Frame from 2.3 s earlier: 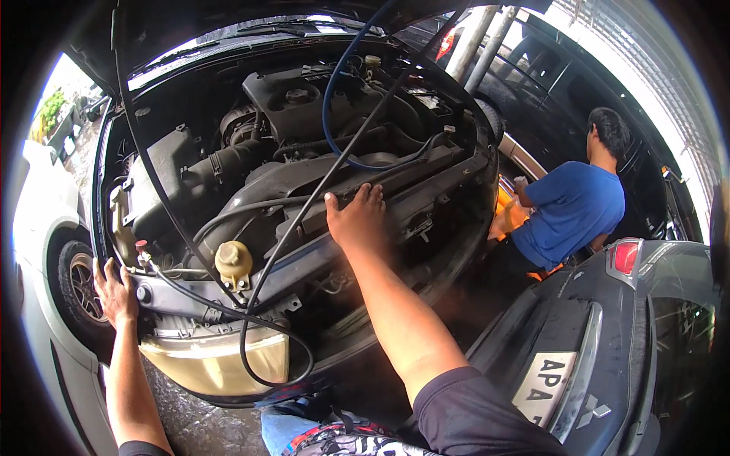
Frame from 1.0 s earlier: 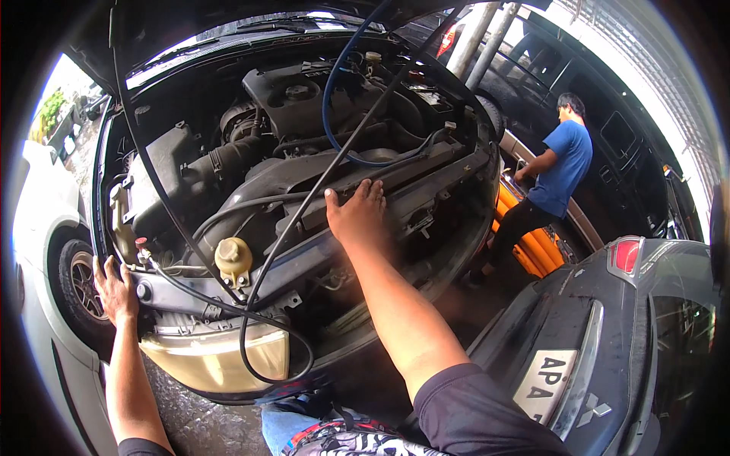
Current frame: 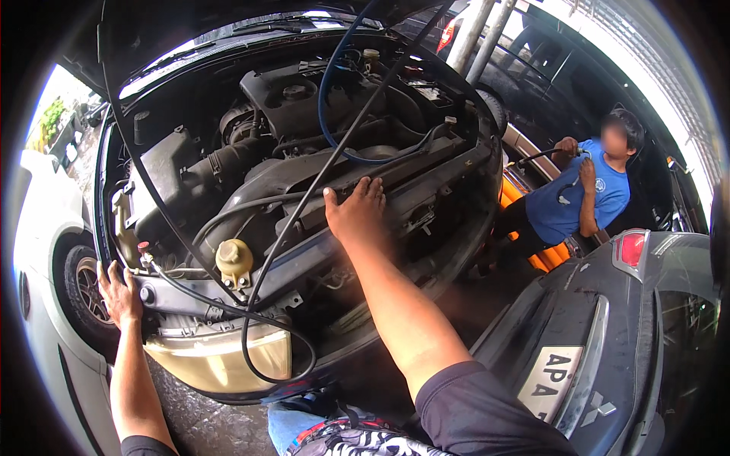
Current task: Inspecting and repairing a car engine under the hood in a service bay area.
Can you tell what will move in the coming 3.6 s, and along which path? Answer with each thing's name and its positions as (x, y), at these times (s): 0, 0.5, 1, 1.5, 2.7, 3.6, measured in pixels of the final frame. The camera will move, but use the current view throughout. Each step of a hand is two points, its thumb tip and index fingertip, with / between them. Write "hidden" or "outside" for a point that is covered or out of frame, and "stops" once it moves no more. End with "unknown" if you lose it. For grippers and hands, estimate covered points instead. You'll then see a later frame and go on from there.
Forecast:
right hand: (333, 186)/(373, 173) (331, 187)/(370, 173) (338, 188)/(376, 174) (345, 183)/(378, 170) (348, 186)/(381, 171) (335, 185)/(375, 171)

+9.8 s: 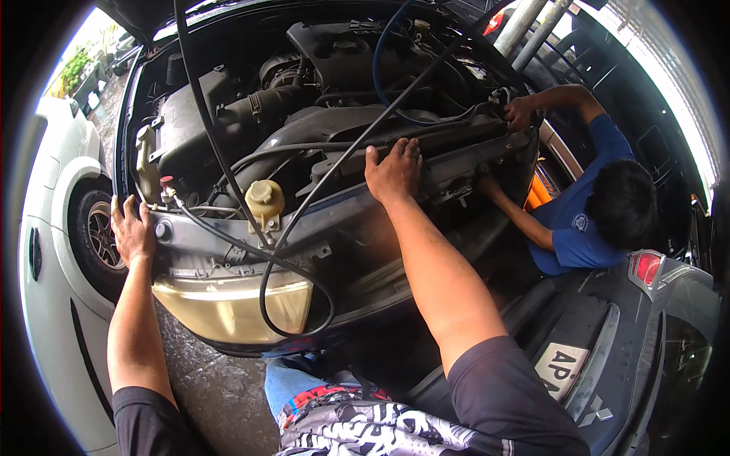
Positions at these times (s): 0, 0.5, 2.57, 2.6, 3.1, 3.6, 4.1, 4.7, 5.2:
right hand: (373, 146)/(409, 134) (372, 145)/(409, 134) (373, 145)/(409, 134) (373, 145)/(409, 134) (376, 146)/(411, 136) (374, 141)/(397, 127) (393, 143)/(409, 131) unknown

